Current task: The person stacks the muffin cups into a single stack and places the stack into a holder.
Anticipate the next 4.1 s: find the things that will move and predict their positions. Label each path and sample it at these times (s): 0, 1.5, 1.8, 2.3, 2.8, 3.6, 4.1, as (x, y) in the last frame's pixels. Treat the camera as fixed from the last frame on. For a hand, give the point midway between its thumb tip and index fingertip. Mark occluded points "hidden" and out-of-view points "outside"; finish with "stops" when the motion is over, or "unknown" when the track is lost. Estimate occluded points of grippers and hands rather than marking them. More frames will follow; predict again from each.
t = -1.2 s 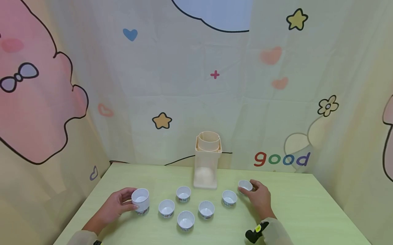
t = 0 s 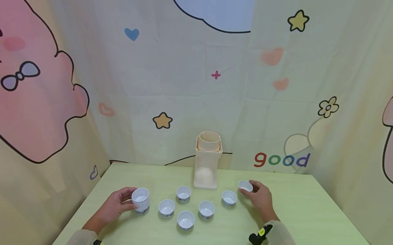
white patterned muffin cup: (245, 188) (231, 190) (226, 191) (212, 195) (196, 196) (170, 193) (157, 190)
right hand: (243, 181) (229, 183) (224, 184) (212, 187) (197, 189) (173, 185) (161, 183)

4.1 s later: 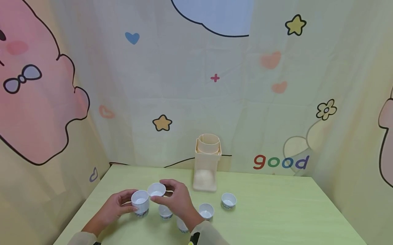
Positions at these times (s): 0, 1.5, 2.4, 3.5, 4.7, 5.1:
white patterned muffin cup: (157, 192) (140, 193) (140, 198) stops
right hand: (160, 185) (145, 186) (146, 191) (154, 189) (213, 177) (224, 180)

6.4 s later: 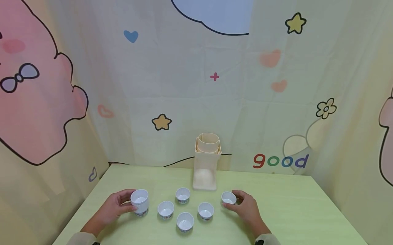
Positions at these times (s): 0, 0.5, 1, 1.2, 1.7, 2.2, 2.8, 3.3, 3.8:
white patterned muffin cup: (228, 199) (229, 200) (230, 199) (229, 199) (227, 197) (222, 193) (212, 188) (200, 184) (188, 181)
right hand: (227, 192) (228, 193) (228, 193) (227, 192) (225, 190) (221, 186) (211, 181) (201, 178) (190, 174)

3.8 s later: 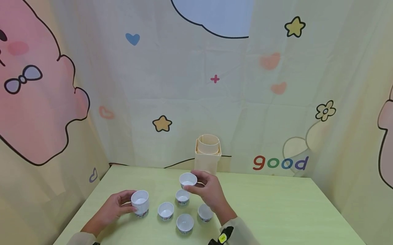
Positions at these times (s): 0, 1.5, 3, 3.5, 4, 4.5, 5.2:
white patterned muffin cup: (188, 182) (152, 189) (140, 197) stops
right hand: (191, 175) (157, 183) (146, 190) (146, 193) (146, 193) (156, 187) (187, 182)

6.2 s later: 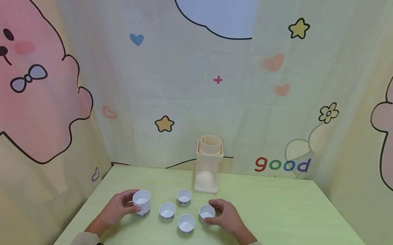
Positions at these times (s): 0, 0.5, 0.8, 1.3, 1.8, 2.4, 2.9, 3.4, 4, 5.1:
white patterned muffin cup: (207, 213) (207, 214) (206, 214) (207, 212) (206, 207) (199, 201) (185, 197) (175, 194) (162, 192) (144, 190)
right hand: (207, 205) (209, 208) (207, 207) (208, 205) (207, 199) (200, 194) (188, 191) (179, 187) (167, 186) (150, 184)

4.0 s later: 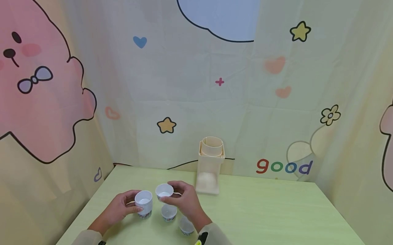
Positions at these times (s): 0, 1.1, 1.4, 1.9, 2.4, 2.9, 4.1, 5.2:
white patterned muffin cup: (164, 193) (146, 191) (145, 192) (144, 193) (143, 197) stops
right hand: (169, 186) (152, 185) (150, 185) (149, 186) (150, 190) (150, 193) (172, 194) (186, 212)

